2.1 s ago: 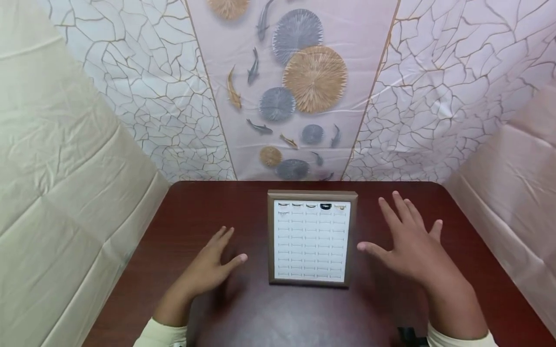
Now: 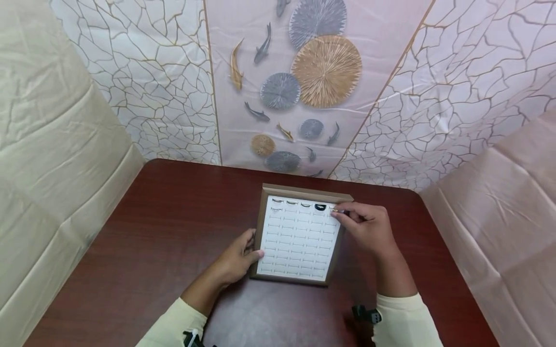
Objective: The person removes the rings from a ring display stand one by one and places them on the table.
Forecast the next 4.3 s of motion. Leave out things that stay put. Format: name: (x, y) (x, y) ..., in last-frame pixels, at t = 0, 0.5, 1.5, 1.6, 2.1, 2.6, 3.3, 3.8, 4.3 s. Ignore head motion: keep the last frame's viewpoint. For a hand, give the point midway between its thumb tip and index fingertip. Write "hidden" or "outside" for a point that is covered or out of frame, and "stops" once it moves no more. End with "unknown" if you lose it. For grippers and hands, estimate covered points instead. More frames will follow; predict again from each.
shiny gold ring: (335, 209) (336, 210) (343, 214) (348, 214) (368, 216) (364, 232) (366, 252) (367, 253) (369, 255)
right hand: (338, 212) (341, 214) (352, 222) (354, 223) (369, 225) (368, 239) (371, 254) (373, 255) (370, 227)

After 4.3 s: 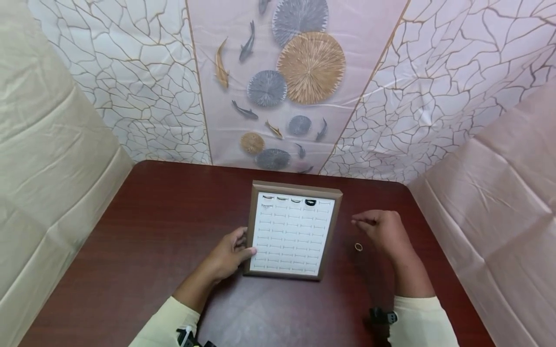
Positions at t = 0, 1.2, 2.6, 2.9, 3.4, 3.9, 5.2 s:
thick black ring: (310, 202) (310, 202) (310, 203) (310, 203) (311, 204) (316, 203) (352, 222)
right hand: (359, 220) (319, 206) (317, 204) (318, 205) (319, 205) (324, 207) (358, 225)

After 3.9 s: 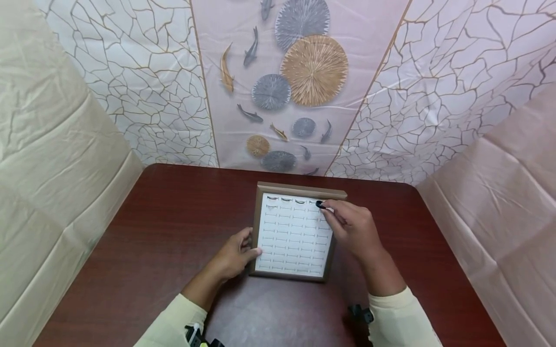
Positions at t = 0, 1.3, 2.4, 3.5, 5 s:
thick black ring: (320, 204) (357, 223) (354, 245) stops
right hand: (328, 208) (363, 227) (361, 247) (363, 238) (325, 207)

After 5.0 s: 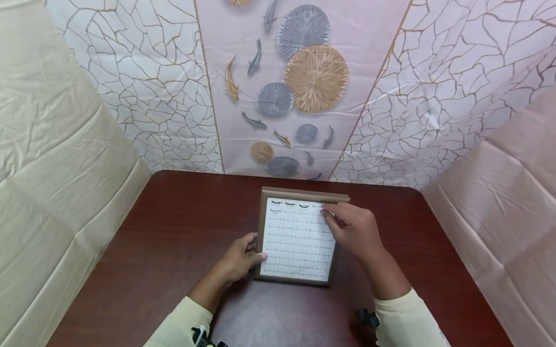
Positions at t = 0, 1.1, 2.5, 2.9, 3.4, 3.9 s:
thin metal ring: (304, 205) (303, 205) (323, 213) (343, 214) (363, 230) (371, 245)
right hand: (328, 210) (309, 209) (330, 219) (349, 222) (368, 233) (373, 248)

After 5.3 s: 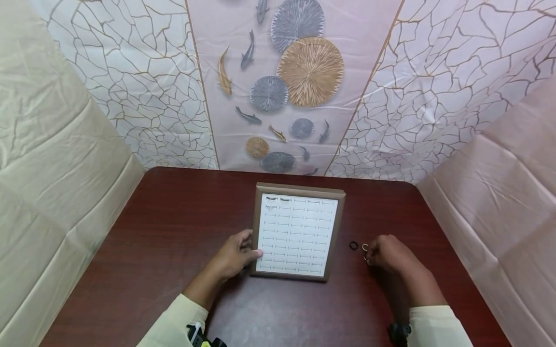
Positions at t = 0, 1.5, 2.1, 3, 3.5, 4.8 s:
thin metal ring: (286, 200) (286, 200) (286, 200) (284, 201) (291, 206) (360, 254)
right hand: (373, 260) (328, 219) (294, 205) (292, 204) (299, 211) (372, 258)

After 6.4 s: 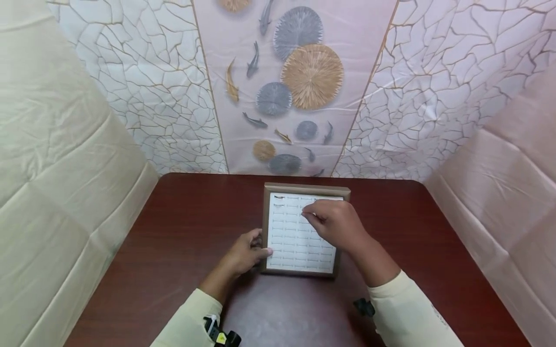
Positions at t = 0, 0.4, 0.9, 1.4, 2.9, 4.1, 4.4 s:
thin metal ring: (279, 198) (279, 198) (279, 198) (279, 199) (304, 208) (384, 253) (380, 260)
right hand: (309, 214) (300, 210) (290, 202) (285, 199) (313, 214) (386, 257) (385, 263)

